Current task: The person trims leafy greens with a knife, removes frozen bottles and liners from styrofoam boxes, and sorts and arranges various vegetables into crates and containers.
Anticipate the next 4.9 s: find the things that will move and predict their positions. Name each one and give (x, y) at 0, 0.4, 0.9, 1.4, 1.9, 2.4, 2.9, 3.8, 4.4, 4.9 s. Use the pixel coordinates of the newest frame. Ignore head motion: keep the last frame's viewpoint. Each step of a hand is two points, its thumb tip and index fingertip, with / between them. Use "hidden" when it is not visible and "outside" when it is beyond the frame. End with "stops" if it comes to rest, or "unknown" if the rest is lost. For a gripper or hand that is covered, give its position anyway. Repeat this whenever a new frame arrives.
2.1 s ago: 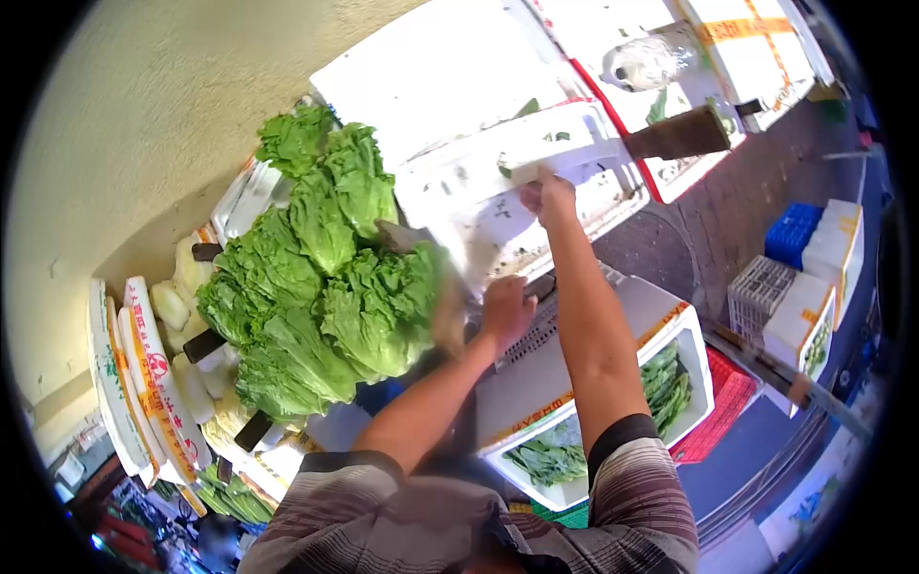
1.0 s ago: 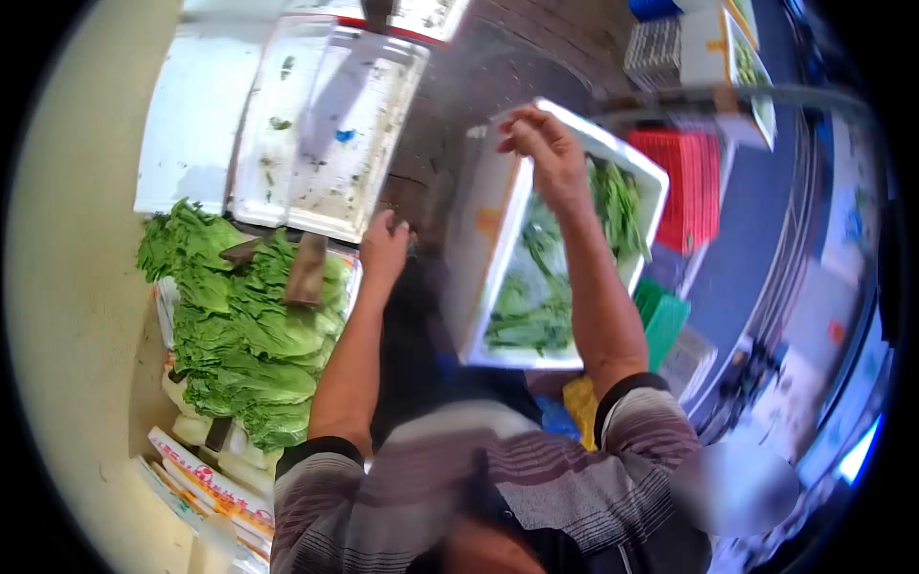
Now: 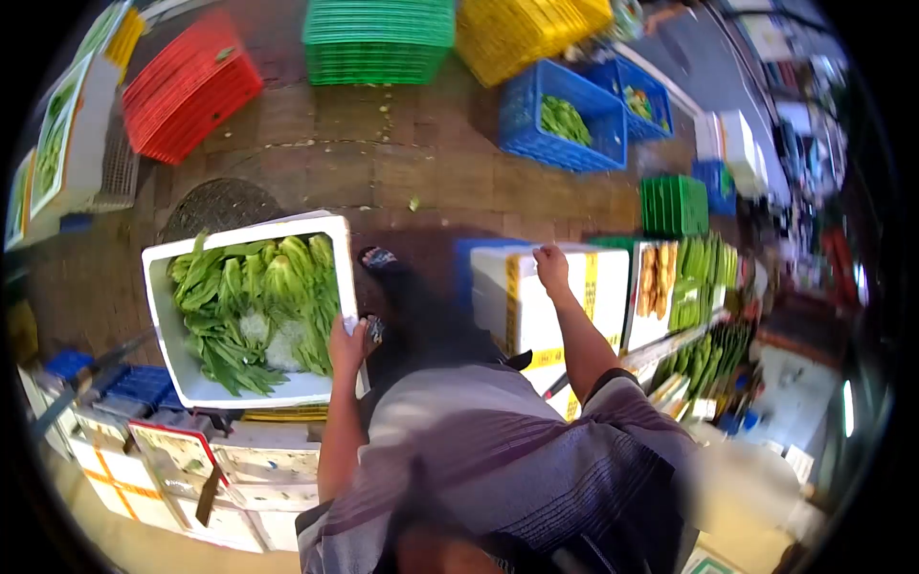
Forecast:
knife with red and black handle: (556, 386) (556, 386) (568, 391) (584, 305) (568, 316) (596, 230) (601, 167) (601, 171) (601, 186) (586, 199)
left hand: (358, 323)/(342, 317) (364, 320)/(346, 314) (361, 319)/(343, 314) (357, 327)/(347, 323) (354, 324)/(344, 321) (343, 291)/(329, 289) (333, 278)/(322, 282) (337, 265)/(333, 276) stops
right hand: (534, 252)/(539, 250) (577, 332)/(586, 332) (571, 365)/(575, 374) (600, 311)/(596, 312) (561, 329)/(574, 326) (587, 223)/(588, 225) (591, 159)/(590, 169) (591, 158)/(589, 170) (590, 173)/(586, 185) (577, 187)/(573, 201)

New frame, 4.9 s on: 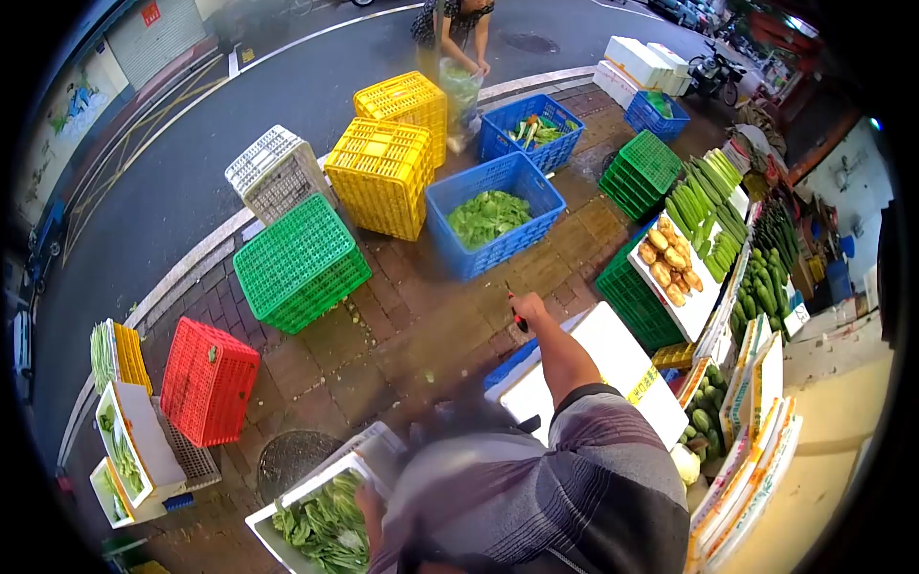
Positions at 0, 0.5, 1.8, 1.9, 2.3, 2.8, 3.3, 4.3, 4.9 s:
knife with red and black handle: (515, 311) (508, 312) (412, 393) (414, 402) (375, 464) (330, 532) (340, 545) stops
left hand: (372, 479)/(373, 487) (370, 478)/(372, 483) (372, 548)/(377, 546) (374, 550)/(377, 549) (377, 552)/(384, 554) (368, 549)/(381, 555) (368, 543)/(378, 542) (362, 549)/(368, 548) (364, 551)/(369, 550)
right hand: (510, 299)/(518, 311) (503, 299)/(504, 306) (398, 393)/(397, 390) (402, 405)/(404, 402) (382, 474)/(386, 472) (344, 537)/(345, 533) (344, 542)/(343, 539) (353, 547)/(354, 541) (356, 549)/(357, 541)

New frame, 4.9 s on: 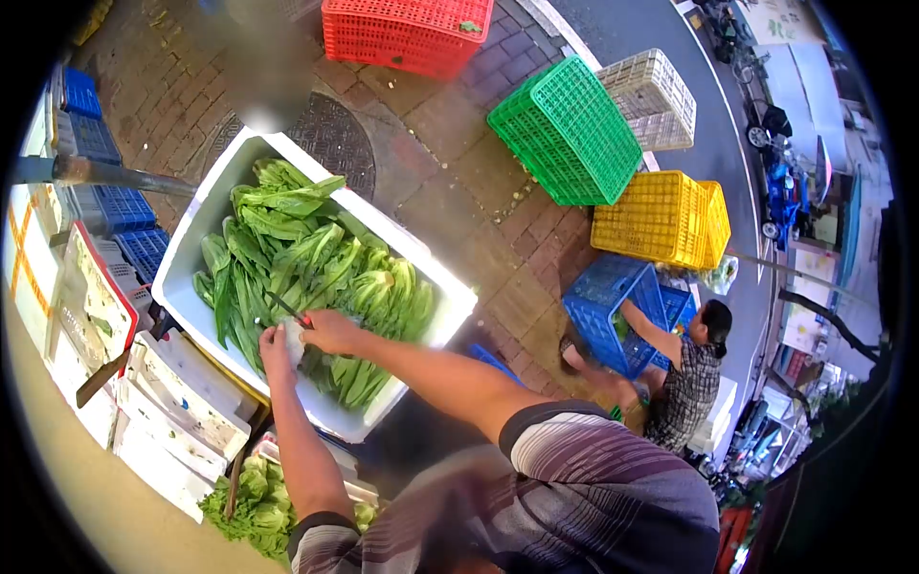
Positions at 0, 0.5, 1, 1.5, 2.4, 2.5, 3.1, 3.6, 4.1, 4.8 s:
knife with red and black handle: (293, 313) (318, 293) (341, 313) (339, 318) (346, 384) (343, 384) (363, 370) (675, 157) (585, 373) (547, 333)
translucent white ice pack: (293, 340) (298, 328) (281, 326) (292, 327) (308, 352) (305, 355) (339, 388) (733, 68) hidden hidden
left hand: (278, 324)/(278, 325) (281, 323)/(274, 329) (263, 323)/(272, 318) (278, 325)/(282, 329) (302, 361)/(300, 363) (301, 364)/(299, 365) (324, 389)/(316, 390) (701, 89)/(654, 44) (378, 354)/(366, 352) (397, 327)/(391, 323)
right hand: (301, 336)/(309, 326) (314, 321)/(316, 318) (344, 330)/(347, 323) (343, 336)/(349, 324) (326, 359)/(328, 358) (323, 362)/(327, 364) (351, 390)/(362, 401) (673, 145)/(669, 145) (579, 366)/(577, 370) (537, 330)/(532, 332)

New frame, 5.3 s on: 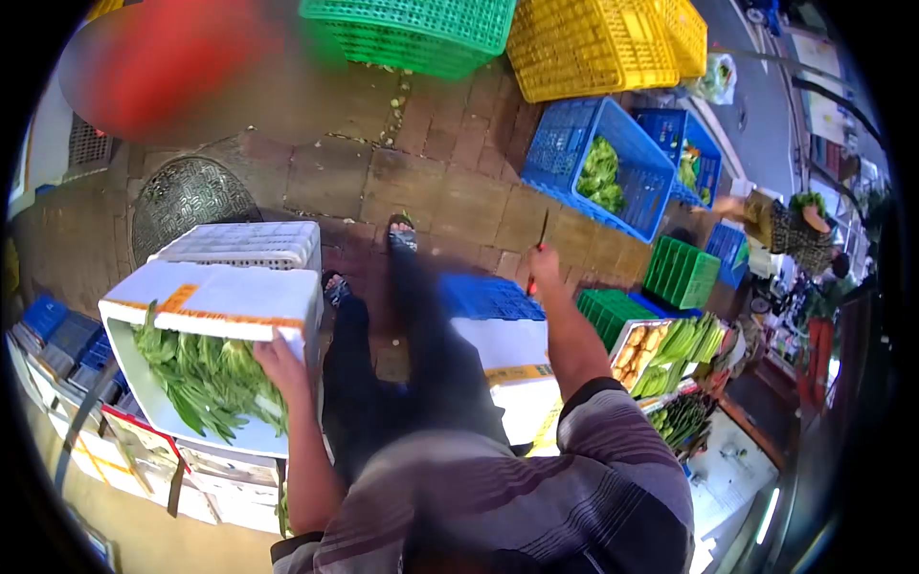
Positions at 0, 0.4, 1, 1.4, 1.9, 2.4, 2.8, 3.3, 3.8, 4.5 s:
knife with red and black handle: (538, 250) (579, 191) (480, 198) (324, 192) (333, 252) (386, 347) (318, 378) (168, 448) (188, 460) (265, 443)
blue crate with leaf trimmings: (599, 166) (592, 166) (528, 177) (428, 177) (334, 174) stops
head of long-leaf lettuce: hidden hidden hidden hidden (175, 394) (184, 383) (183, 406) (172, 464) (184, 476) (198, 475)
left hand: (272, 334)/(263, 332) (266, 336)/(258, 344) (275, 336)/(264, 338) (281, 329)/(270, 335) (161, 409)/(161, 404) (188, 353)/(179, 349) (194, 393)/(176, 389) (188, 440)/(159, 430) (206, 451)/(173, 437) (224, 448)/(192, 428)
right hand: (531, 249)/(531, 254) (569, 189)/(572, 193) (470, 202)/(479, 203) (314, 200)/(320, 201) (313, 227)/(318, 230) (371, 332)/(375, 334) (286, 354)/(292, 354) (181, 461)/(153, 425) (202, 473)/(180, 445) (240, 446)/(220, 408)

